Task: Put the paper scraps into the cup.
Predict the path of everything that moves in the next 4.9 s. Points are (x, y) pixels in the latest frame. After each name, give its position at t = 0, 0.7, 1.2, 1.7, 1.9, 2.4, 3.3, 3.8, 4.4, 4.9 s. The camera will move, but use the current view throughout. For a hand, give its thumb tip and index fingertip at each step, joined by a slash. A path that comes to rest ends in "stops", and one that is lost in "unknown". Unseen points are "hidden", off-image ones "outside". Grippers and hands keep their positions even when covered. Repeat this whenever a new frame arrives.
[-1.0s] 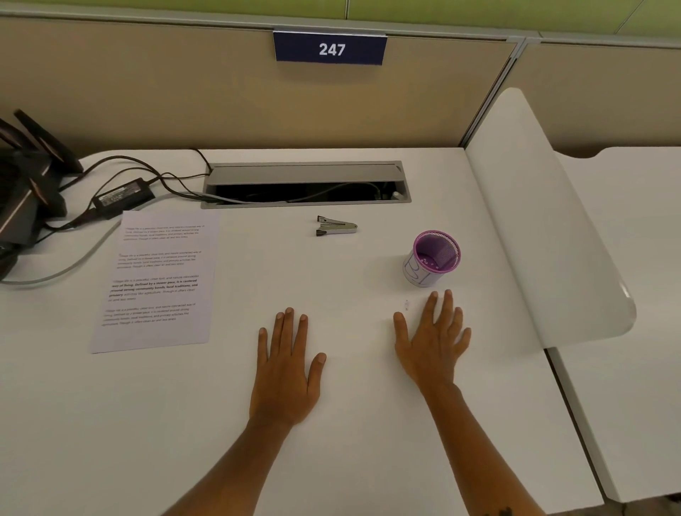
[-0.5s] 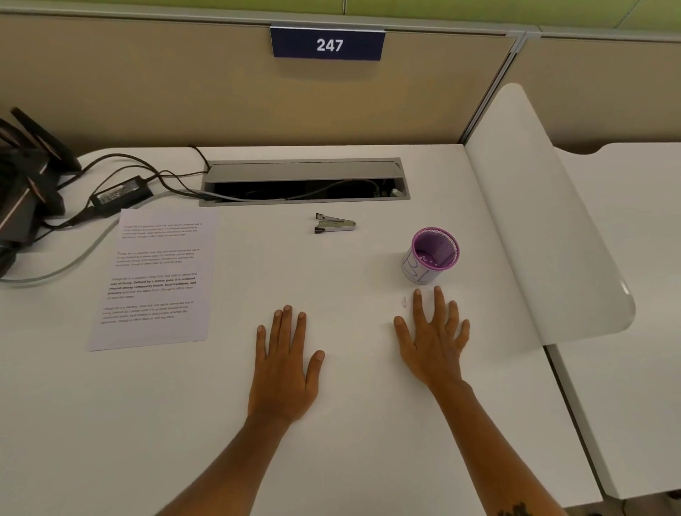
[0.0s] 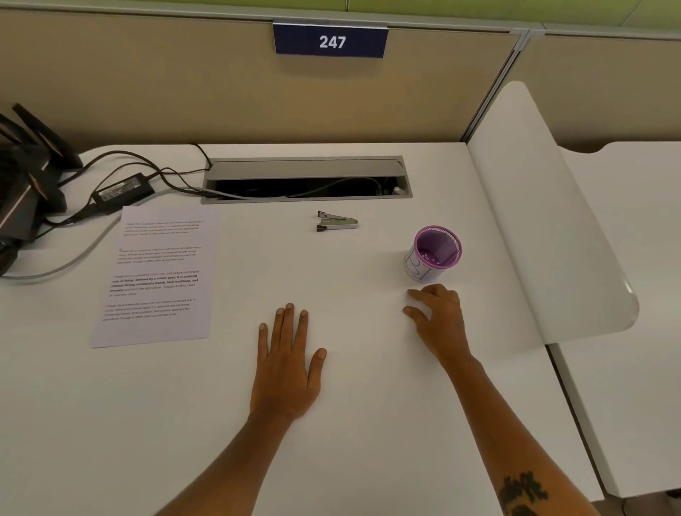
tiny paper scrap: (409, 298) hidden hidden hidden hidden (438, 248) hidden hidden hidden hidden
right hand: (408, 311)/(412, 295) (406, 306)/(409, 299) (410, 300)/(407, 300) (414, 306)/(406, 305) (425, 298)/(417, 302) (448, 244)/(448, 244) (459, 250)/(457, 244) (410, 305)/(413, 301) (411, 301)/(407, 305) (409, 310)/(409, 308)

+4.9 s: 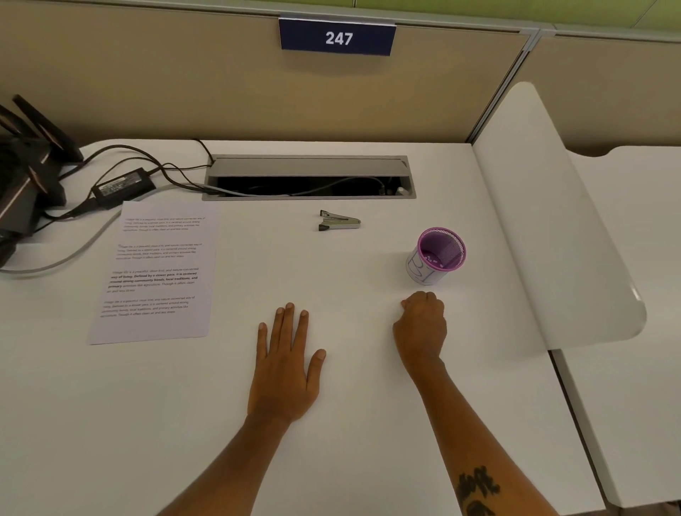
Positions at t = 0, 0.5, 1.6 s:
right hand: (411, 312)/(411, 310) (421, 318)/(413, 314) (461, 249)/(458, 245)

